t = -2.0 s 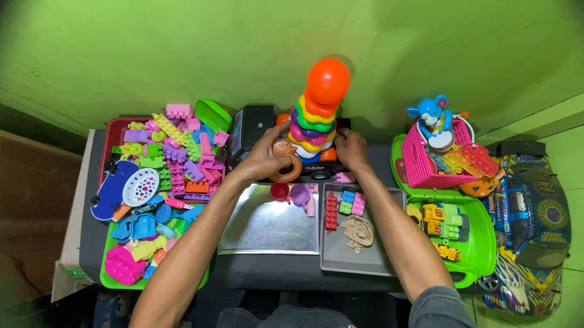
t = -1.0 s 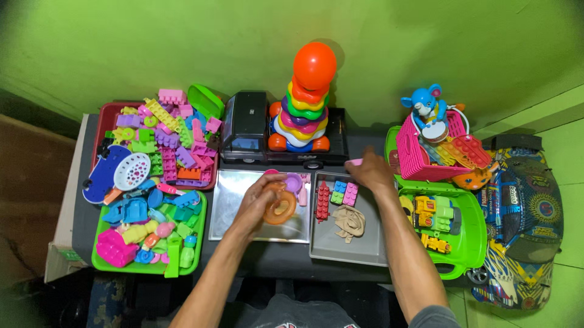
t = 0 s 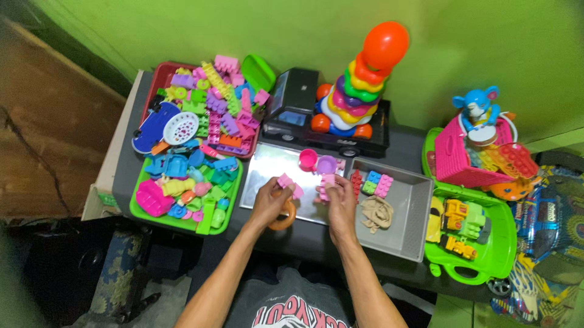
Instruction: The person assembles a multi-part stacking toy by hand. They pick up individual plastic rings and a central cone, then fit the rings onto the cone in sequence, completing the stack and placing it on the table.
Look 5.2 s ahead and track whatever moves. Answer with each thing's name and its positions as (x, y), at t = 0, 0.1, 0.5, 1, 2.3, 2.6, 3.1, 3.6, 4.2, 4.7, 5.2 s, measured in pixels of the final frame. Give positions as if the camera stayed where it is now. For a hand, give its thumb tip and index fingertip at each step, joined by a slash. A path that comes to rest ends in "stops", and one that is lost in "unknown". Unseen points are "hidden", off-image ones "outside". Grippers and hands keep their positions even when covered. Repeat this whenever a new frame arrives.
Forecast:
orange ring rattle: (284, 215) (274, 215) (268, 207) (287, 187) (340, 202) (330, 193) (351, 192) (362, 197) (371, 214) (376, 218) (403, 197)
beige cloth: (376, 213) (376, 213) (376, 213) (376, 213) hidden (380, 223) (374, 207) (367, 187) (491, 158) (515, 139) (541, 119)
blue drummer animal toy: (479, 114) (479, 114) (479, 114) (479, 114) (479, 114) (479, 114) (479, 114) (479, 114) (479, 114) (477, 106) (512, 116)
long pink building brick: (326, 187) (308, 190) (297, 194) (302, 200) (304, 209) stops
small pink building block: (296, 190) (286, 194) (276, 185) hidden (287, 183) stops
small pink building block: (285, 181) (277, 184) hidden hidden (280, 200) stops
left hand: (294, 187)/(291, 185) (286, 190)/(278, 187) (276, 187)/(268, 178) (278, 181)/(279, 178) (332, 174)/(342, 179) (315, 172)/(329, 175) (347, 180)/(361, 178) (356, 183)/(359, 187) (362, 198)/(359, 193) (369, 197)/(365, 193) (395, 175)/(392, 171)
right hand: (326, 188)/(330, 179) (306, 192)/(312, 179) (300, 192)/(302, 188) (309, 195)/(306, 187) (373, 197)/(385, 195) (388, 220)/(398, 214) (367, 180)/(369, 174) (383, 189)/(363, 180) (486, 150)/(501, 149) (467, 123)/(506, 99) (533, 112)/(549, 112)

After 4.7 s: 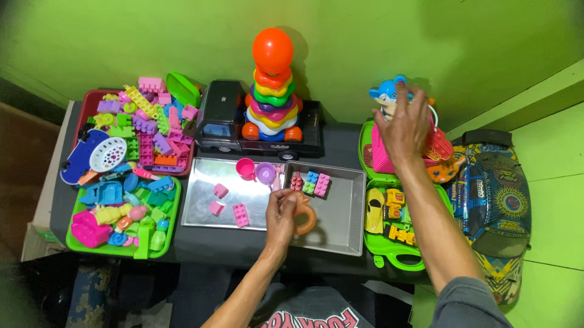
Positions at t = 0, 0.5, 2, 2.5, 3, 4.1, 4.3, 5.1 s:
orange ring rattle: (303, 216) (326, 191) (275, 195) (284, 196) (312, 209) (264, 209) (257, 194) (278, 213)
beige cloth: (419, 125) (439, 102) (359, 143) (368, 151) (329, 193) (297, 189) (274, 208) (294, 213)
blue drummer animal toy: (390, 97) (417, 103) (346, 142) stops
left hand: (293, 196)/(292, 193) (315, 171)/(315, 168) (267, 170)/(275, 173) (276, 172)/(283, 177) (309, 179)/(316, 179) (245, 216)/(259, 200) (240, 183)/(254, 179) (269, 203)/(272, 202)
right hand: (376, 114)/(401, 88) (425, 97)/(438, 95) (348, 139)/(361, 133) (357, 143)/(372, 139) (327, 190)/(320, 172) (291, 182)/(285, 178) (282, 193)/(275, 184) (287, 210)/(285, 211)

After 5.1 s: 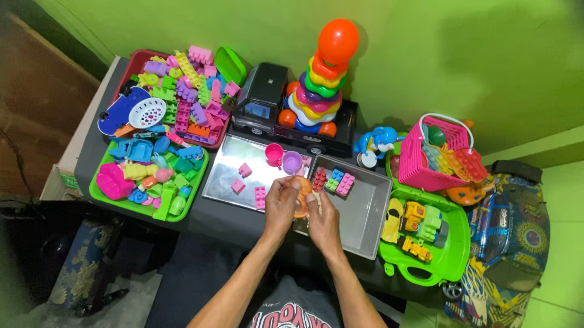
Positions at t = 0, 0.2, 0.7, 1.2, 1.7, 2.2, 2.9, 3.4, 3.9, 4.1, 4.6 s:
orange ring rattle: (300, 196) (300, 218) (320, 206) (395, 217) (462, 169) hidden hidden hidden hidden hidden hidden
beige cloth: (316, 199) (323, 204) (342, 218) (418, 236) (485, 176) (341, 200) (298, 190) (281, 193) (264, 178) (273, 183) (280, 194)
small pink building block: (245, 170) (245, 170) (245, 170) (245, 170) (245, 170) (243, 170) (241, 169) (251, 175) (251, 194) (261, 197) (276, 188)
left hand: (295, 184)/(296, 185) (299, 206)/(301, 206) (318, 203)/(317, 194) (382, 211)/(385, 194) (391, 202)/(395, 184) (281, 170)/(283, 167) (238, 174)/(238, 156) (253, 175)/(248, 162) (241, 190)/(246, 178) (247, 183)/(256, 185) (271, 187)/(270, 170)
right hand: (311, 194)/(307, 195) (312, 193)/(306, 193) (331, 209)/(334, 208) (414, 222)/(414, 219) (479, 173)/(489, 166) (352, 186)/(347, 176) (300, 190)/(307, 175) (276, 195)/(281, 180) (264, 177)/(257, 180) (276, 173)/(269, 182) (276, 186)/(274, 191)

